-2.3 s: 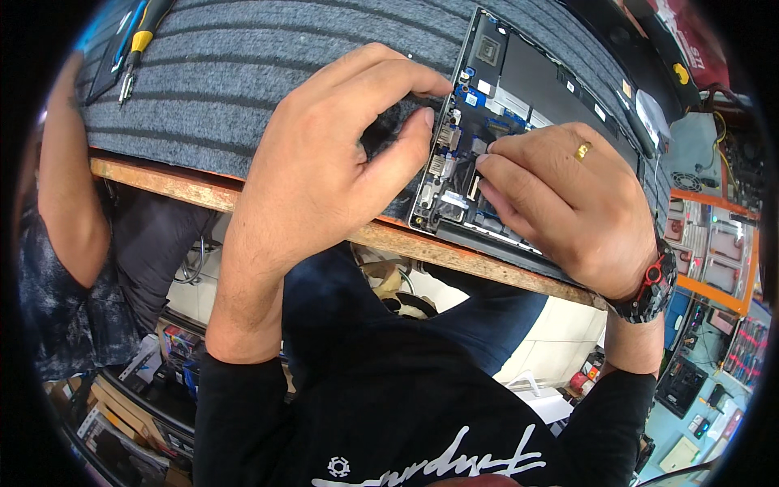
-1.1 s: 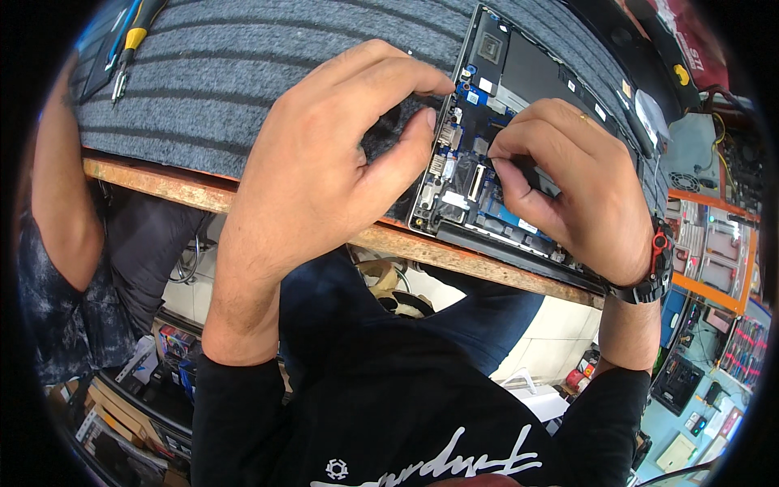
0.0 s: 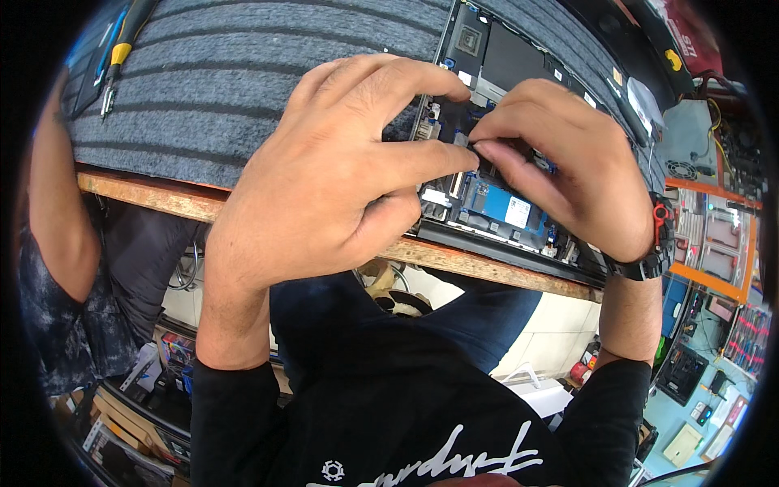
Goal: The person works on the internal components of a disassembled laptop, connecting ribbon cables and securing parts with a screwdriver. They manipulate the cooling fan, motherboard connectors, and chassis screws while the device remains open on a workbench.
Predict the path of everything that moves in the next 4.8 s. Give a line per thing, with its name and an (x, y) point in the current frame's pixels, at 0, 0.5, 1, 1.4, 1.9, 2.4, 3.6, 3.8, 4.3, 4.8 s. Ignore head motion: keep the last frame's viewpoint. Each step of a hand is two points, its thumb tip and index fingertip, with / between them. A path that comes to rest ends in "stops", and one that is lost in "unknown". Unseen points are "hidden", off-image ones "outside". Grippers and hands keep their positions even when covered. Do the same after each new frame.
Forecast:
left hand: (377, 185)/(448, 154) (372, 172)/(439, 144) (344, 137)/(409, 100) (345, 146)/(409, 102) (357, 148)/(429, 88) (359, 161)/(437, 120) (341, 141)/(413, 109) (347, 144)/(416, 115) (351, 151)/(412, 116) (355, 147)/(419, 98)
right hand: (499, 153)/(493, 134) (507, 170)/(499, 144) (481, 178)/(471, 148) (504, 182)/(482, 156) (523, 189)/(490, 156) (513, 171)/(489, 144) (484, 174)/(482, 149) (484, 163)/(489, 147) (497, 175)/(480, 151) (513, 183)/(481, 151)

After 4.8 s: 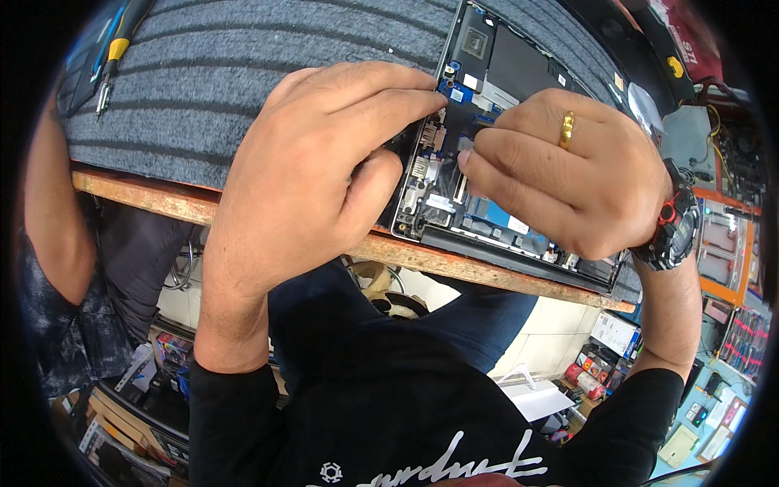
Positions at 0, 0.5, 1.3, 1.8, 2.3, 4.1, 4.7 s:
left hand: (356, 150)/(422, 100) (365, 148)/(421, 104) (359, 144)/(422, 101) (345, 137)/(418, 91) (348, 139)/(417, 93) (343, 134)/(411, 85) (340, 134)/(411, 84)
right hand: (515, 188)/(484, 156) (512, 191)/(479, 165) (505, 182)/(489, 154) (483, 177)/(452, 146) (491, 168)/(445, 145) (486, 151)/(463, 146) (483, 148)/(461, 146)

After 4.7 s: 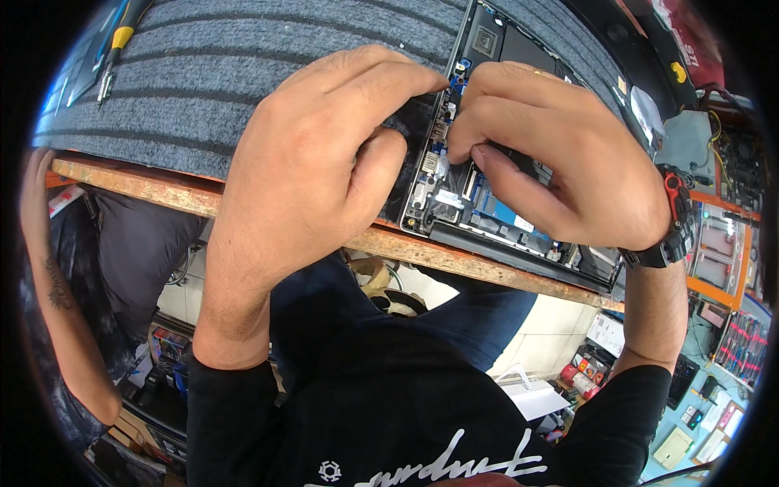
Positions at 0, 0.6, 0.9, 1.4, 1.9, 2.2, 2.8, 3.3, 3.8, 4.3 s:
left hand: (353, 127)/(426, 81) (358, 130)/(427, 81) (359, 132)/(428, 83) (360, 124)/(423, 73) (353, 204)/(425, 129) (372, 255)/(416, 146) (411, 283)/(390, 152) unknown
right hand: (495, 147)/(474, 144) (496, 151)/(484, 139) (494, 154)/(484, 143) (490, 146)/(485, 141) (480, 145)/(479, 136) (495, 157)/(477, 138) (477, 144)/(470, 137) (495, 137)/(481, 128) (490, 145)/(479, 137) (487, 136)/(477, 130)

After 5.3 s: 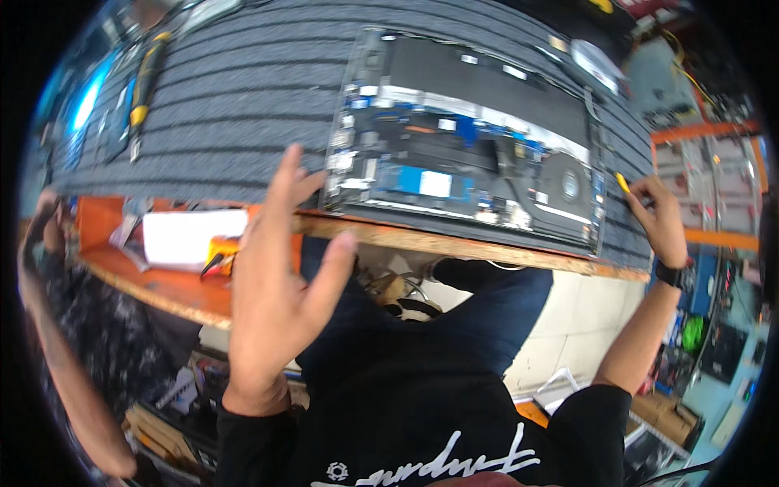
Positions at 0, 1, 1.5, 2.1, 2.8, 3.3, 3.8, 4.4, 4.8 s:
yellow plastic pry tool: (626, 186) (397, 140) (389, 134) (389, 141) (370, 143) (368, 151) (369, 151) (381, 146) outside
left hand: (346, 237)/(296, 148) (394, 260)/(312, 169) stops
right hand: (635, 200)/(639, 193) (430, 135)/(418, 124) (419, 127)/(417, 124) (420, 134)/(413, 127) (391, 128)/(376, 121) (386, 145)/(374, 127) (391, 147)/(360, 129) (401, 148)/(374, 131) (540, 29)/(510, 7)

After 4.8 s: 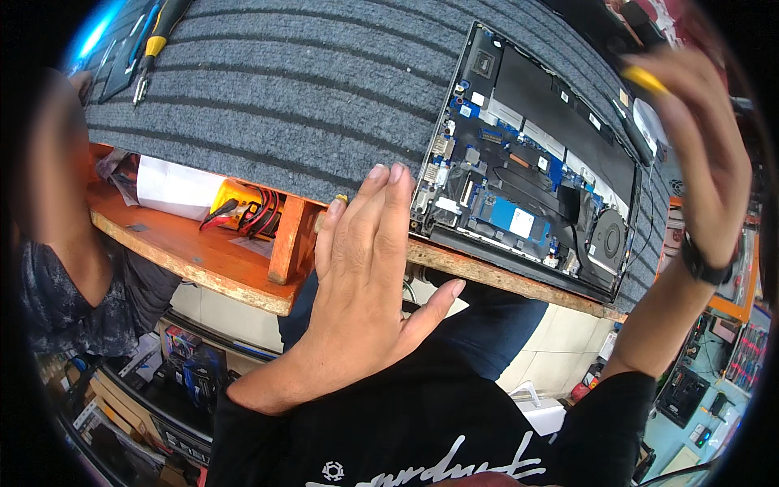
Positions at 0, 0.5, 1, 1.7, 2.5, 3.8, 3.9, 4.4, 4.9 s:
yellow plastic pry tool: (645, 80) (661, 248) (661, 248) hidden hidden hidden hidden hidden hidden
left hand: (447, 288)/(395, 171) (425, 233)/(394, 125) (444, 251)/(390, 131) (459, 257)/(395, 134) (465, 259)/(400, 133) (462, 253)/(405, 139) (456, 244)/(416, 149) (449, 236)/(421, 157) (449, 237)/(422, 156)
right hand: (660, 118)/(644, 85) (668, 226)/(672, 217) (472, 173)/(459, 157) (481, 156)/(464, 140) (467, 154)/(465, 141) (462, 160)/(460, 142) (466, 163)/(466, 146) (459, 160)/(457, 146) (466, 165)/(470, 144)

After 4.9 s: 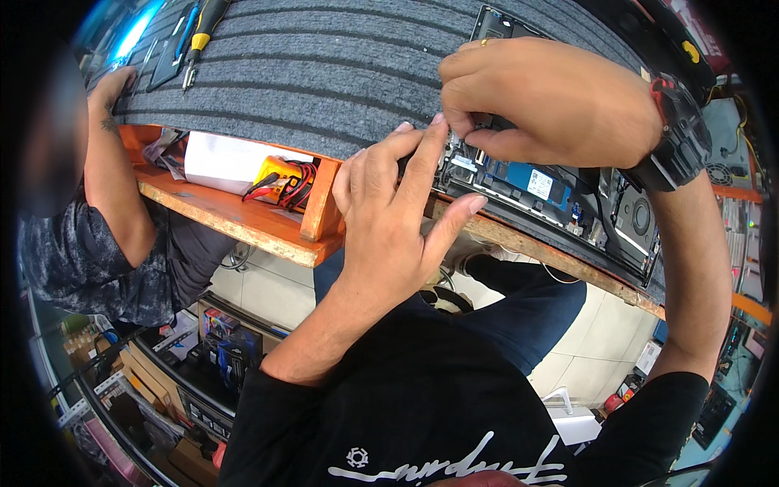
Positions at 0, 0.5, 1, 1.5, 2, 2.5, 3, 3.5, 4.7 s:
right hand: (482, 134)/(482, 113) (484, 135)/(483, 116) (477, 139)/(477, 119) (478, 139)/(474, 120) (475, 136)/(470, 119) (482, 137)/(477, 117) (485, 142)/(475, 125) (476, 140)/(472, 119) (473, 148)/(476, 125)

